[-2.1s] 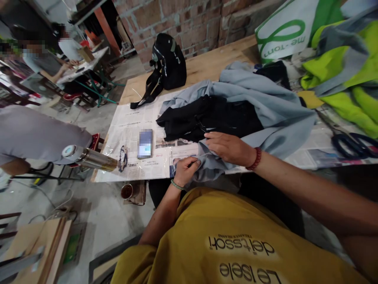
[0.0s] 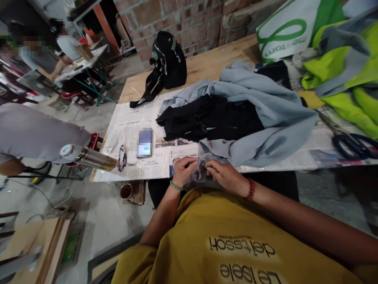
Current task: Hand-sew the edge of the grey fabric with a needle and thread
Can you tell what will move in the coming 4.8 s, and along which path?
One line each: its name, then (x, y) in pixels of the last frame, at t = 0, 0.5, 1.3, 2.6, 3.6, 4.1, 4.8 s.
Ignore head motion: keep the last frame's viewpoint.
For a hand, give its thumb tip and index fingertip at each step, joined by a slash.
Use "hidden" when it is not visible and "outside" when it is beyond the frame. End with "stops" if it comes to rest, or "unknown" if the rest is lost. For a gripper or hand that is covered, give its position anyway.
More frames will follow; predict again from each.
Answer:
sewing needle with thread: (204, 166) (201, 162) (203, 162) (203, 162) (203, 156) (202, 161) (200, 161)
right hand: (209, 169)/(205, 171) (205, 165)/(200, 166) (206, 165)/(204, 169) (205, 164)/(204, 162) (209, 158)/(201, 156) (204, 161)/(205, 163) (202, 162)/(200, 164)

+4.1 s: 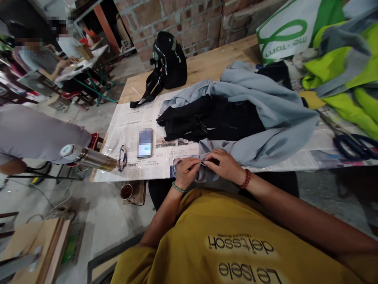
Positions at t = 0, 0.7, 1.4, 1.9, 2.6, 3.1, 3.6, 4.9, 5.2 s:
grey fabric: (272, 126) (272, 126) (271, 126) (270, 126) (270, 126) (278, 111) (272, 126) stops
sewing needle with thread: (203, 161) (201, 162) (202, 159) (205, 151) (204, 140) (232, 117) (212, 150) (205, 152) (203, 158)
right hand: (204, 162)/(206, 164) (203, 163)/(201, 164) (204, 156)/(203, 157) (207, 147)/(207, 148) (213, 152)/(206, 154) (233, 126)/(231, 125) (217, 151)/(212, 151) (212, 152)/(205, 152) (211, 158)/(202, 160)

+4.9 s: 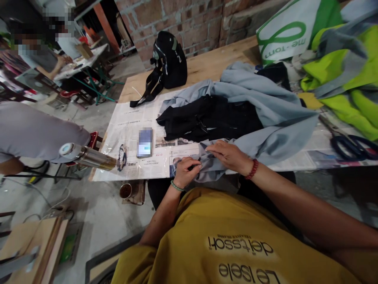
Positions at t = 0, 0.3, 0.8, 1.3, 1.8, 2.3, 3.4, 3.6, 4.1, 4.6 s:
sewing needle with thread: (204, 151) (202, 157) (201, 161) (204, 160) (202, 159) (201, 157) (197, 160) stops
right hand: (212, 151)/(205, 152) (210, 158)/(202, 160) (207, 161)/(201, 164) (208, 159)/(201, 157) (202, 158)/(205, 156) (201, 153)/(206, 161) (201, 165)/(195, 161) (199, 167)/(193, 161) (200, 166)/(196, 166) (200, 165)/(197, 165)

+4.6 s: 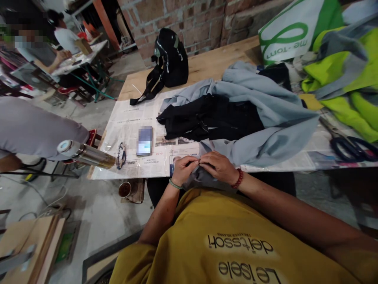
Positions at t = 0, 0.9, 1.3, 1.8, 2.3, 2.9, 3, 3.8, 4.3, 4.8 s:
grey fabric: (272, 125) (273, 126) (273, 126) (271, 126) (272, 125) (274, 126) (275, 126) (274, 115) (280, 115) (281, 111)
sewing needle with thread: (199, 161) (198, 160) (203, 156) (206, 134) (222, 124) (214, 145) (207, 160) (236, 124) (235, 128) (248, 119)
left hand: (198, 162)/(199, 163) (197, 162)/(199, 162) (201, 163)/(201, 164) (200, 163)/(201, 164) (200, 163)/(200, 164) (200, 162)/(201, 164) (200, 162)/(201, 163) (195, 153)/(195, 155) (197, 147)/(197, 141) (208, 150)/(207, 146)
right hand: (202, 164)/(198, 164) (200, 162)/(198, 162) (205, 156)/(201, 157) (212, 132)/(210, 135) (225, 135)/(220, 134) (220, 149)/(213, 146) (213, 165)/(205, 162) (238, 128)/(233, 125) (238, 129)/(233, 129) (253, 123)/(247, 119)

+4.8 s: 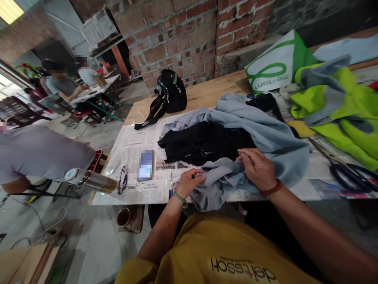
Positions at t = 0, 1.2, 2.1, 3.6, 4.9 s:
sewing needle with thread: (237, 151) (221, 167) (208, 179) (204, 159) (213, 181)
left hand: (204, 178)/(203, 173) (204, 177)/(203, 177) (202, 178)/(204, 176) (206, 181)/(210, 180) (207, 183)/(211, 181)
right hand: (242, 156)/(236, 152) (226, 170)/(219, 168) (210, 182)/(206, 182) (210, 164)/(203, 160) (215, 184)/(212, 187)

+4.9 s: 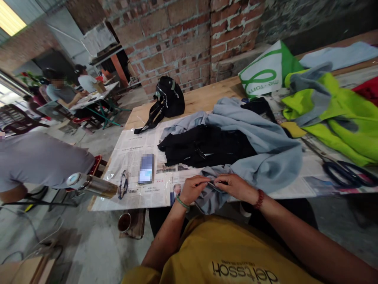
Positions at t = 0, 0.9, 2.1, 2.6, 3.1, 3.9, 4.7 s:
grey fabric: (263, 148) (263, 149) (261, 131) (260, 149) stops
sewing needle with thread: (213, 181) (208, 175) (233, 140) (216, 157) (217, 161) (206, 177) (206, 178)
left hand: (207, 183)/(211, 181) (208, 183)/(211, 181) (206, 181)/(206, 181) stops
right hand: (215, 184)/(212, 187) (211, 175)/(209, 178) (237, 143)/(231, 140) (221, 159)/(215, 158) (220, 162)/(216, 162) (216, 176)/(208, 179) (212, 179)/(207, 183)

